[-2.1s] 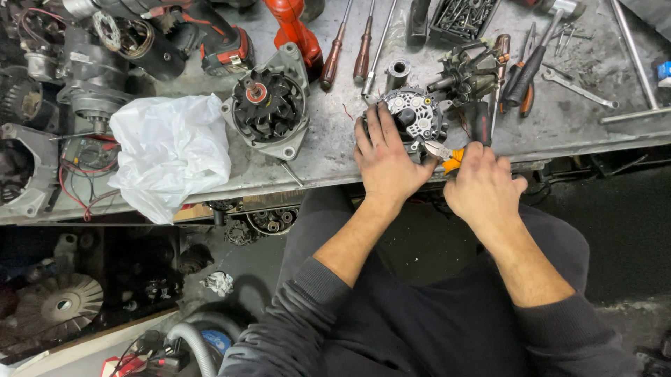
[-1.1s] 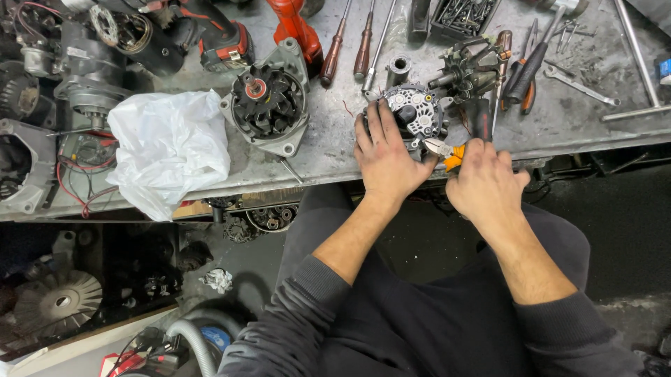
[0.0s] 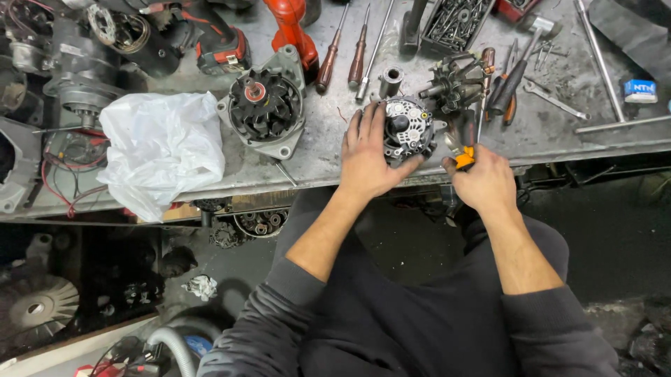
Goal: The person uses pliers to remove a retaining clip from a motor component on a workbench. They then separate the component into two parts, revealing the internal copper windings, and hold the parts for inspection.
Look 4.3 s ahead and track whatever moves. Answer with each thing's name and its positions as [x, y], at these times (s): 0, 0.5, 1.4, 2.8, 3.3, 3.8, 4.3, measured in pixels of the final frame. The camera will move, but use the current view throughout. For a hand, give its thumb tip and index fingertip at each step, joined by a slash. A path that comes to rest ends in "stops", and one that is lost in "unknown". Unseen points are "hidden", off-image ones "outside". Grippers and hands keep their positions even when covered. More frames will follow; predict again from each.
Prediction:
orange-handled pliers: [462, 156] [452, 161] [452, 154] [453, 153] [467, 145] [446, 153] [437, 149]
left hand: [418, 167]/[376, 106] [395, 159]/[377, 101] [382, 175]/[396, 98] [383, 175]/[395, 97] [431, 165]/[386, 106] [380, 172]/[383, 103] [380, 173]/[383, 106]
right hand: [445, 162]/[468, 156] [456, 178]/[465, 153] [463, 174]/[471, 141] [463, 165]/[470, 140] [467, 161]/[480, 145] [463, 166]/[460, 133] [455, 164]/[450, 127]

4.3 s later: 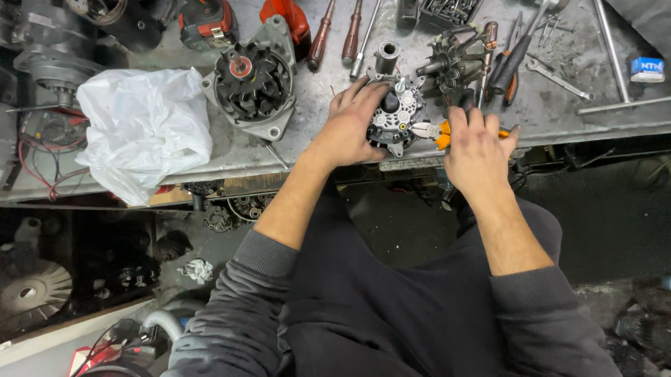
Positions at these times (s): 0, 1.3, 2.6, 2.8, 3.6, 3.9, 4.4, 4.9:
orange-handled pliers: [441, 134] [444, 129] [439, 129] [455, 124] [451, 125] stops
left hand: [380, 159]/[386, 87] [368, 155]/[384, 81] [412, 153]/[393, 79] [420, 152]/[384, 86] [403, 157]/[393, 77] stops
right hand: [459, 150]/[455, 111] [459, 146]/[461, 114] [453, 142]/[455, 131] [462, 141]/[468, 127] [466, 143]/[468, 117] [463, 142]/[466, 117] [460, 138]/[462, 127] [458, 147]/[465, 126]

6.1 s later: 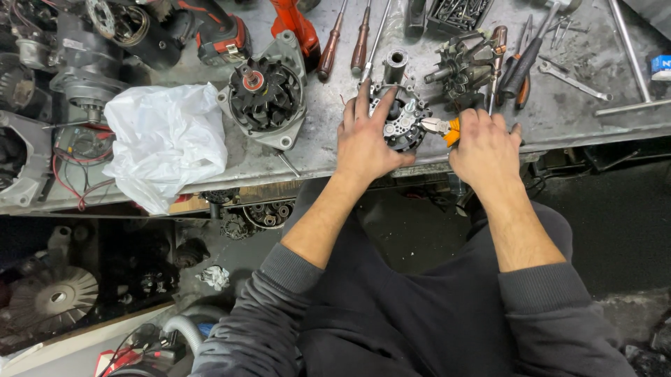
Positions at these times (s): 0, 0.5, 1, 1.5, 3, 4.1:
orange-handled pliers: [449, 130] [455, 126] [452, 129] [450, 128] [463, 128] [448, 132]
left hand: [409, 164]/[393, 86] [408, 164]/[390, 87] [409, 164]/[392, 88] [411, 163]/[392, 86] [426, 135]/[390, 93] [416, 122]/[399, 91]

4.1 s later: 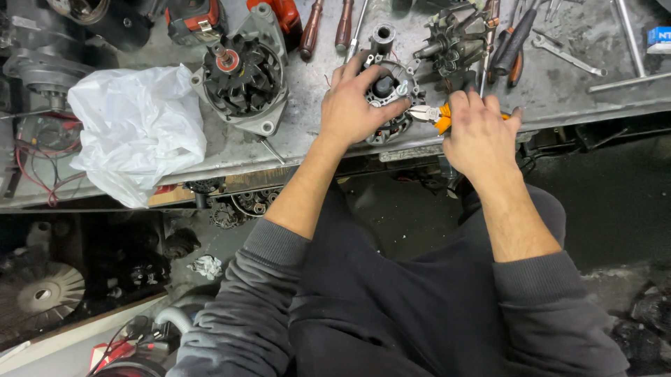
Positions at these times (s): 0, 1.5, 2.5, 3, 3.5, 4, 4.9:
orange-handled pliers: [439, 116] [437, 132] [422, 127] stops
left hand: [406, 107]/[388, 73] [383, 129]/[386, 71] [389, 139]/[380, 75] stops
right hand: [456, 137]/[459, 102] [452, 148]/[454, 121] [442, 140]/[441, 111] [442, 136]/[441, 112] [441, 140]/[437, 116] [443, 140]/[438, 115] [441, 134]/[441, 124]

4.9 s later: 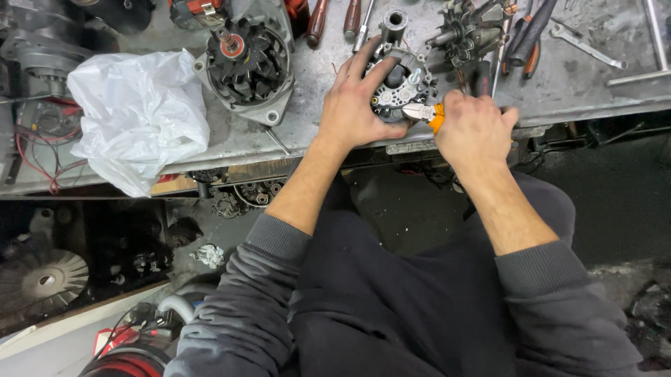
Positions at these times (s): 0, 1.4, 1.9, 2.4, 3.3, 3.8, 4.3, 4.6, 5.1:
right hand: [455, 123]/[455, 112] [451, 141]/[455, 114] [450, 141]/[454, 111] [450, 138]/[453, 113] [454, 137]/[457, 104] [455, 136]/[455, 105] [455, 135]/[456, 105] [456, 130]/[457, 103] [451, 131]/[457, 108]

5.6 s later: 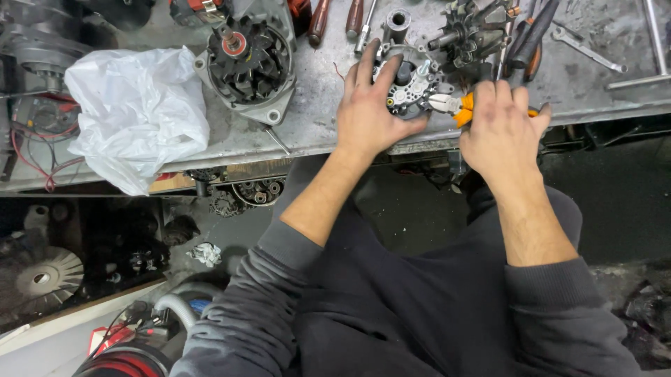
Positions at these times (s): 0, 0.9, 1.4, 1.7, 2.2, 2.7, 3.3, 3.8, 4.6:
orange-handled pliers: [460, 107] [465, 109] [461, 107] [460, 107] [487, 102] [474, 114] [459, 123] stops
left hand: [422, 123]/[399, 57] [422, 115]/[401, 60] [421, 116]/[401, 58] [420, 116]/[400, 59] [422, 117]/[402, 56] [431, 137]/[400, 68] [429, 138]/[394, 73] stops
right hand: [475, 129]/[483, 90] [481, 129]/[487, 90] [481, 123]/[486, 93] [476, 122]/[481, 99] [492, 124]/[505, 101] [486, 136]/[494, 97] [475, 146]/[483, 113] [470, 149]/[480, 117] [461, 142]/[474, 128]

